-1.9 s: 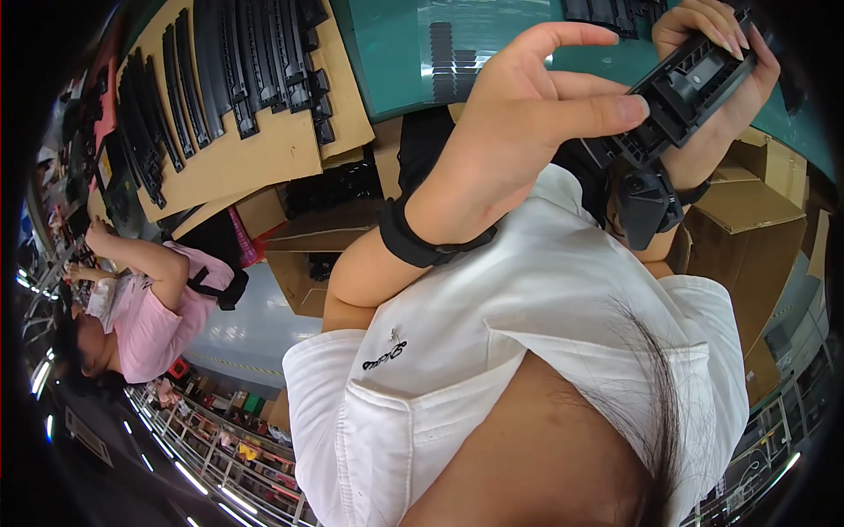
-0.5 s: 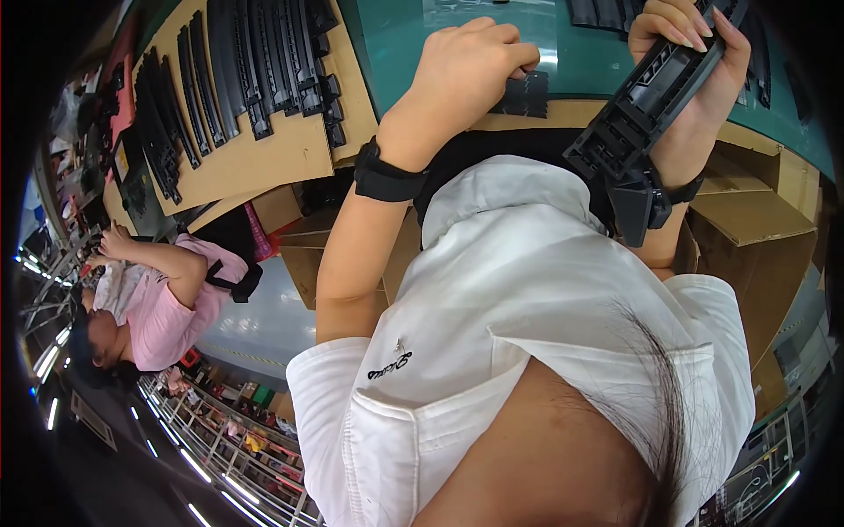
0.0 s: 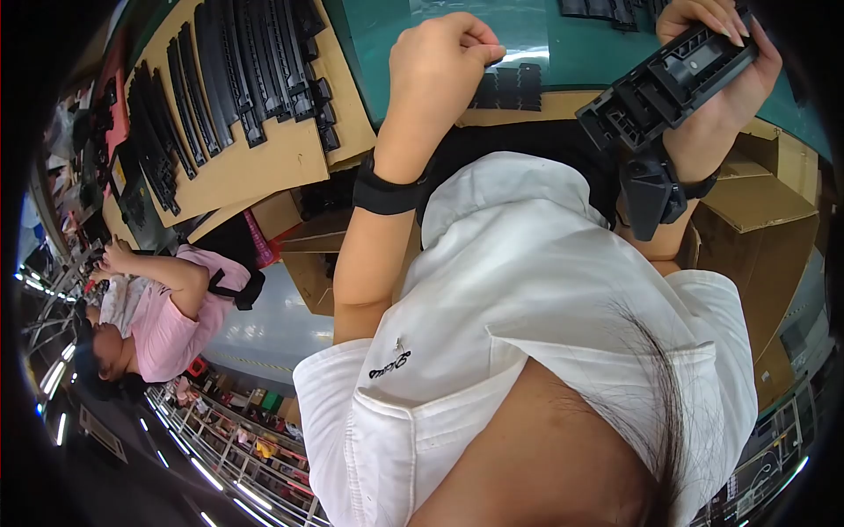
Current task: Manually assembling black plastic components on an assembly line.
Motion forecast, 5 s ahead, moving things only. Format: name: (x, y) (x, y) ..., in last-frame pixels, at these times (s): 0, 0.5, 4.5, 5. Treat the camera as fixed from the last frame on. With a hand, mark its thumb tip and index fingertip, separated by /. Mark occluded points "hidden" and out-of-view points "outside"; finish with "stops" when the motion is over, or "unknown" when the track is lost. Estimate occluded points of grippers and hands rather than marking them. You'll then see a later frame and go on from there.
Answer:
bundle of curved black plastic strips: (675, 79) (624, 75) (638, 144) (613, 112)
left hand: (483, 62)/(480, 57) (533, 76)/(542, 75) (601, 188)/(579, 105) (553, 107)/(566, 103)

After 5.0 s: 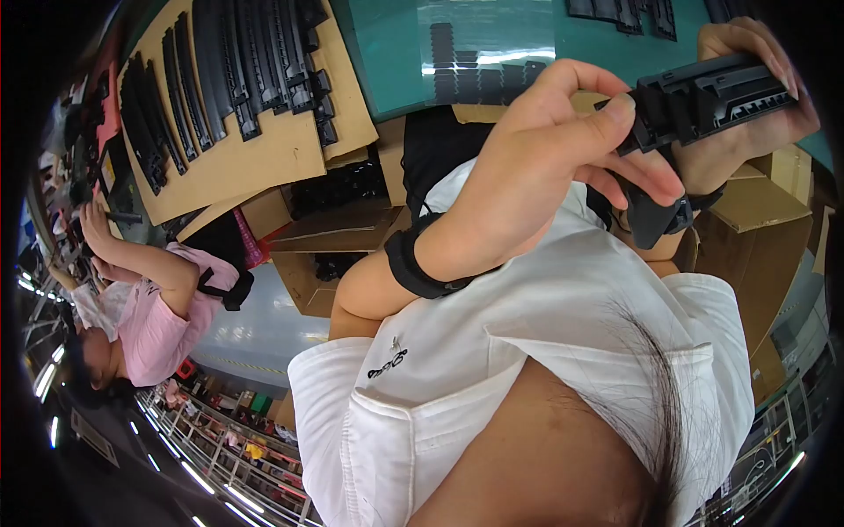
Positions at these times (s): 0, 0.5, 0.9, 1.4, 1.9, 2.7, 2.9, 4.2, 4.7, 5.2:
bundle of curved black plastic strips: (705, 99) outside (152, 24) (162, 72) (153, 124) stops
bundle of curved black plastic strips: hidden hidden hidden outside outside outside outside (397, 165) outside (514, 27)
left hand: (622, 89)/(620, 90) (748, 80)/(683, 38) (147, 58)/(119, 62) (146, 81)/(118, 88) (339, 72)/outside (304, 73)/(361, 37) (223, 139)/(285, 79) (276, 242)/(320, 283) (342, 172)/(345, 169) (458, 99)/(439, 95)

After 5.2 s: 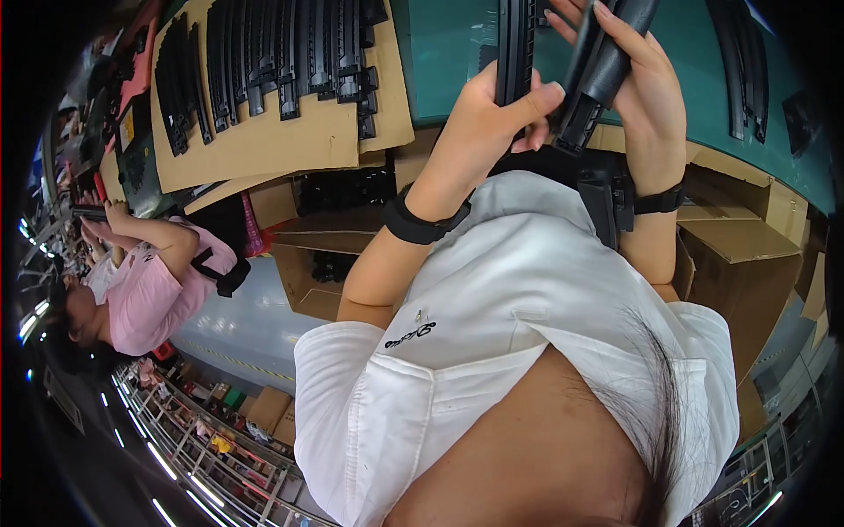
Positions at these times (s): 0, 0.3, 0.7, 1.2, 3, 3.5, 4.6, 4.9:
bundle of curved black plastic strips: (600, 59) (566, 57) (563, 56) (555, 44) (496, 83) (494, 83) (538, 95) (522, 102)
left hand: (564, 93)/(543, 90) (579, 122)/(556, 99) (568, 106)/(564, 95) (570, 80)/(555, 76) (424, 107)/(494, 125) (443, 104)/(495, 124) (543, 111)/(559, 147) (538, 90)/(559, 135)
right hand: (596, 4)/outside (571, 15)/outside (581, 37)/outside (592, 15)/(560, 1) (571, 38)/(554, 27) (553, 39)/(545, 24) (542, 20)/outside (543, 47)/outside

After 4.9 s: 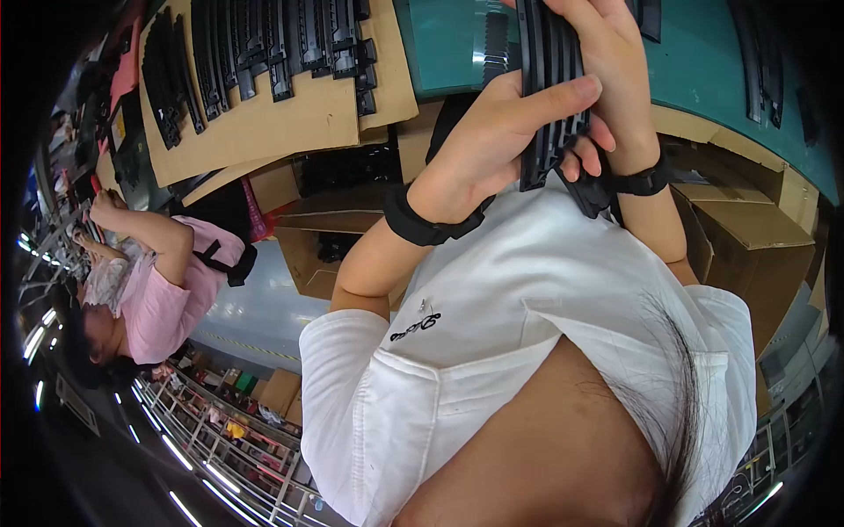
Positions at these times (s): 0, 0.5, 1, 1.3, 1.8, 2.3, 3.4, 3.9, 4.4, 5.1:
bundle of curved black plastic strips: (554, 66) (575, 57) (691, 48) (681, 56) (677, 54) (696, 47) (721, 45) (726, 51) (724, 38) (716, 36)
left hand: (579, 51)/(596, 108) (624, 93)/(624, 111) (675, 70)/(687, 123) (544, 11)/(560, 2) (562, 15)/(566, 8) outside (688, 52)/(680, 42) (695, 55)/(682, 36) (686, 45)/outside (665, 32)/outside
right hand: outside outside (727, 22)/outside outside outside unknown

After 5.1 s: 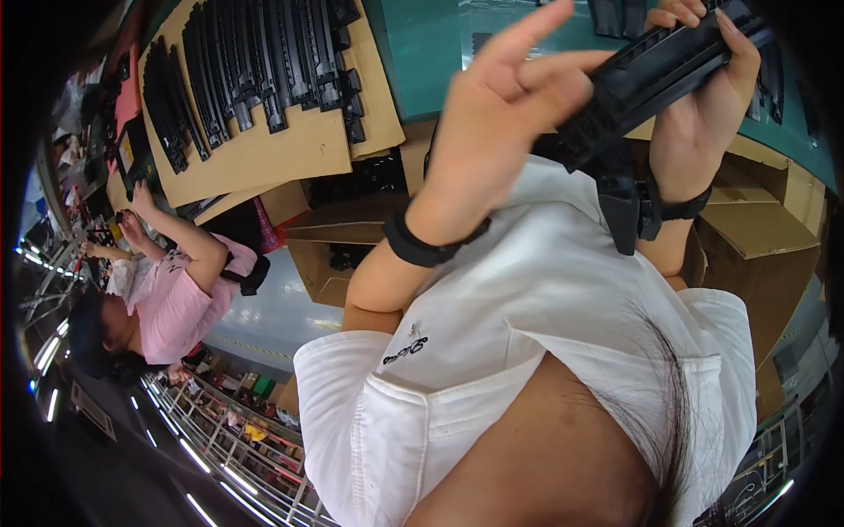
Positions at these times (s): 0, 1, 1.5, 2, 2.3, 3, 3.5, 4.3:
bundle of curved black plastic strips: (659, 74) (670, 69) (674, 85) (682, 92) (683, 92) (680, 98) (680, 99) (678, 108)
left hand: (585, 90)/(559, 15) (497, 64)/(498, 58) (605, 94)/(605, 93) (621, 99)/(618, 103) (621, 98)/(622, 101) (623, 111)/(614, 108) (641, 132)/(599, 74) (497, 67)/(502, 55)
right hand: (717, 13)/outside (726, 23)/outside (744, 39)/(725, 19) unknown

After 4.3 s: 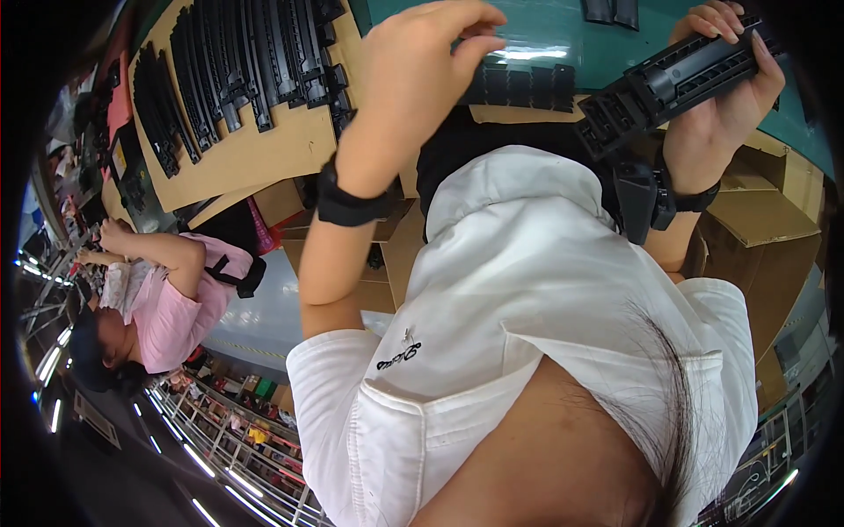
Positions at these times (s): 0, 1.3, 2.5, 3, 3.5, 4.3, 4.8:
bundle of curved black plastic strips: (679, 79) (672, 59) (683, 71) (688, 77) (684, 70) (705, 81) (700, 76)
left hand: (476, 43)/(480, 30) (586, 68)/(579, 55) (623, 95)/(606, 85) (630, 104)/(614, 91) (622, 98)/(591, 53) (532, 59)/(541, 46) (544, 68)/(550, 62)

